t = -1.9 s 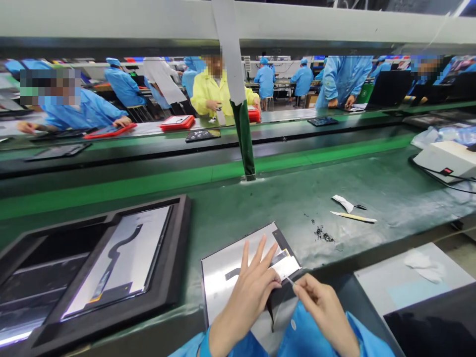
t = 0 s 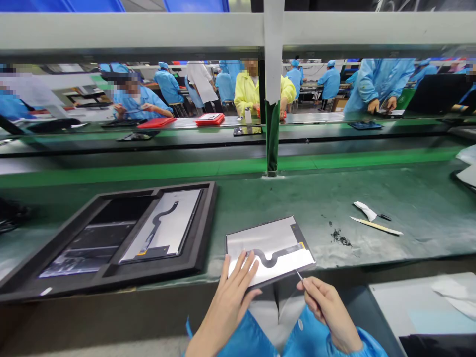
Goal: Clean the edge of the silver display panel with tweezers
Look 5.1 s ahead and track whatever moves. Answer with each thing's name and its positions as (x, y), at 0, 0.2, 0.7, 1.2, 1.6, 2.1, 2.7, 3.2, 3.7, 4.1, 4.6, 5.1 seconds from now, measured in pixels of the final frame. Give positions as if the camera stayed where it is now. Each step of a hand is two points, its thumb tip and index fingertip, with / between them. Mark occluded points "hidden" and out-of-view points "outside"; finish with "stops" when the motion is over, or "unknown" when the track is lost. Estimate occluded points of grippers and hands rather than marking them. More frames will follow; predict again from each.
metal tweezers: (302, 280) (306, 278) (324, 267) (351, 256) (332, 260) (346, 266) (328, 281) (307, 282) (315, 283) stops
left hand: (255, 285)/(260, 260) (257, 280)/(263, 256) (257, 279)/(263, 255) (261, 281)/(264, 255) (319, 250)/(317, 248) (320, 221)/(322, 228) (290, 230)/(288, 236) (255, 280)/(273, 266) (264, 288)/(279, 271) stops
right hand: (304, 277)/(297, 290) (308, 273)/(302, 286) (326, 263)/(320, 274) (351, 256)/(344, 263) (330, 260)/(326, 264) (348, 268)/(342, 270) (327, 286)/(322, 286) (309, 287)/(305, 291) (316, 289)/(313, 294) (316, 286)/(311, 291) (317, 284)/(314, 295) (312, 280)/(315, 297)

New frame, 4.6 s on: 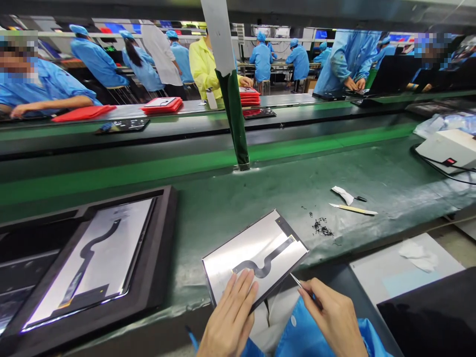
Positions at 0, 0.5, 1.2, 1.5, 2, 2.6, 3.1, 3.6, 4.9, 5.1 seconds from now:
right hand: (302, 288)/(300, 298) (296, 284)/(301, 299) (301, 289)/(299, 295) (302, 287)/(298, 293) (302, 286)/(301, 294) (295, 283)/(303, 297) (300, 284)/(300, 296) (301, 284)/(304, 300) (294, 287)/(305, 300) (292, 291)/(304, 304)

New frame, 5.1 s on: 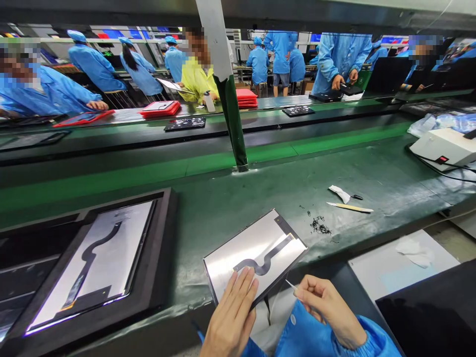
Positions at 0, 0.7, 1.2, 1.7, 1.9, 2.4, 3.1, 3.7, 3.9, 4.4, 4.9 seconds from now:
metal tweezers: (293, 287) (279, 317) (266, 344) outside outside (273, 324) (296, 273) (286, 282) (288, 281) (289, 284) (290, 287)
left hand: (245, 301)/(259, 281) (245, 302)/(259, 282) (245, 301)/(259, 282) (245, 302)/(259, 282) (245, 301)/(259, 281) (244, 302)/(259, 281) (275, 275)/(286, 272) (272, 264)/(277, 273) (269, 266)/(274, 276) (276, 263)/(282, 272) (275, 271)/(280, 278)
right hand: (291, 288)/(303, 301) (276, 319)/(291, 327) (260, 355)/(277, 351) outside outside outside (296, 269)/(303, 280) (286, 285)/(293, 296) (288, 281)/(292, 290) (291, 281)/(292, 295) (290, 285)/(288, 291)

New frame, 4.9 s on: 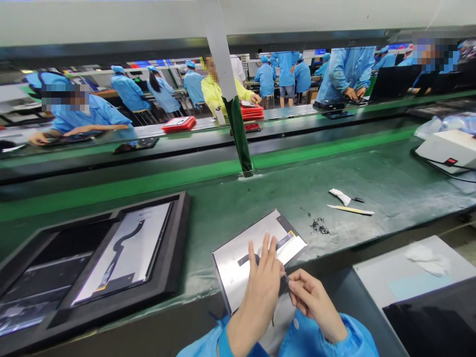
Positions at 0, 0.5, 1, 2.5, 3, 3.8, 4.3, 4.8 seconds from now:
metal tweezers: (289, 283) (288, 280) (290, 279) (304, 271) (307, 266) (317, 261) (322, 257) (326, 256)
left hand: (276, 267)/(280, 275) (263, 290)/(261, 263) (257, 290)/(260, 265) (254, 290)/(258, 264) stops
right hand: (288, 279)/(288, 288) (290, 275)/(285, 288) (292, 275)/(288, 290) (304, 265)/(299, 278) (307, 263)/(304, 273) (316, 258)/(314, 269) (320, 253)/(319, 264) (324, 249)/(323, 259)

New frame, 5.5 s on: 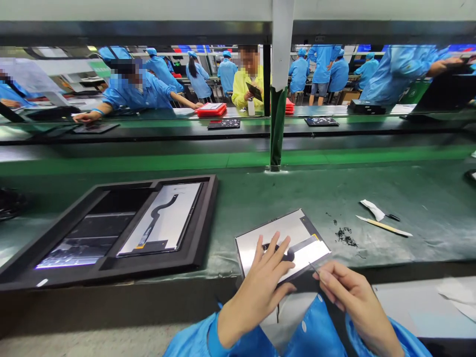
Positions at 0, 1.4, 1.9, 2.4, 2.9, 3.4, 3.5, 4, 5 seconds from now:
metal tweezers: (317, 272) (297, 288) (300, 289) (297, 286) (301, 284) (309, 281) (310, 280) (319, 275) (336, 265)
left hand: (289, 281)/(293, 271) (283, 263)/(287, 272) (291, 266)/(294, 272) (267, 295)/(271, 270) (264, 285)/(270, 265) (263, 283)/(270, 263) (262, 283)/(270, 263) (263, 282)/(269, 262) (307, 263)/(306, 260)
right hand: (321, 270)/(322, 290) (301, 285)/(293, 298) (297, 290)/(295, 299) (302, 285)/(293, 298) (303, 280)/(296, 295) (311, 278)/(303, 292) (312, 277)/(305, 291) (319, 273)/(313, 286) (336, 267)/(330, 271)

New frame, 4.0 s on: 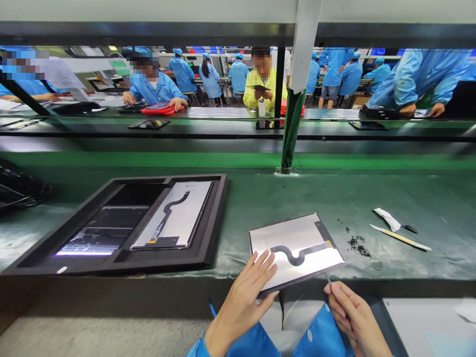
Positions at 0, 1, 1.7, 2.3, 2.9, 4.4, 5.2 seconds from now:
metal tweezers: (330, 284) (350, 274) (372, 282) (366, 286) (315, 298) hidden (310, 293)
left hand: (272, 286)/(279, 266) (320, 271)/(319, 268) (341, 237)/(344, 246) (341, 237)/(354, 230) (267, 287)/(284, 271) (280, 285)/(300, 279) (274, 286)/(298, 272)
right hand: (332, 282)/(324, 294) (351, 277)/(343, 280) (368, 283)/(362, 284) (367, 292)/(357, 289) (317, 305)/(310, 306) unknown

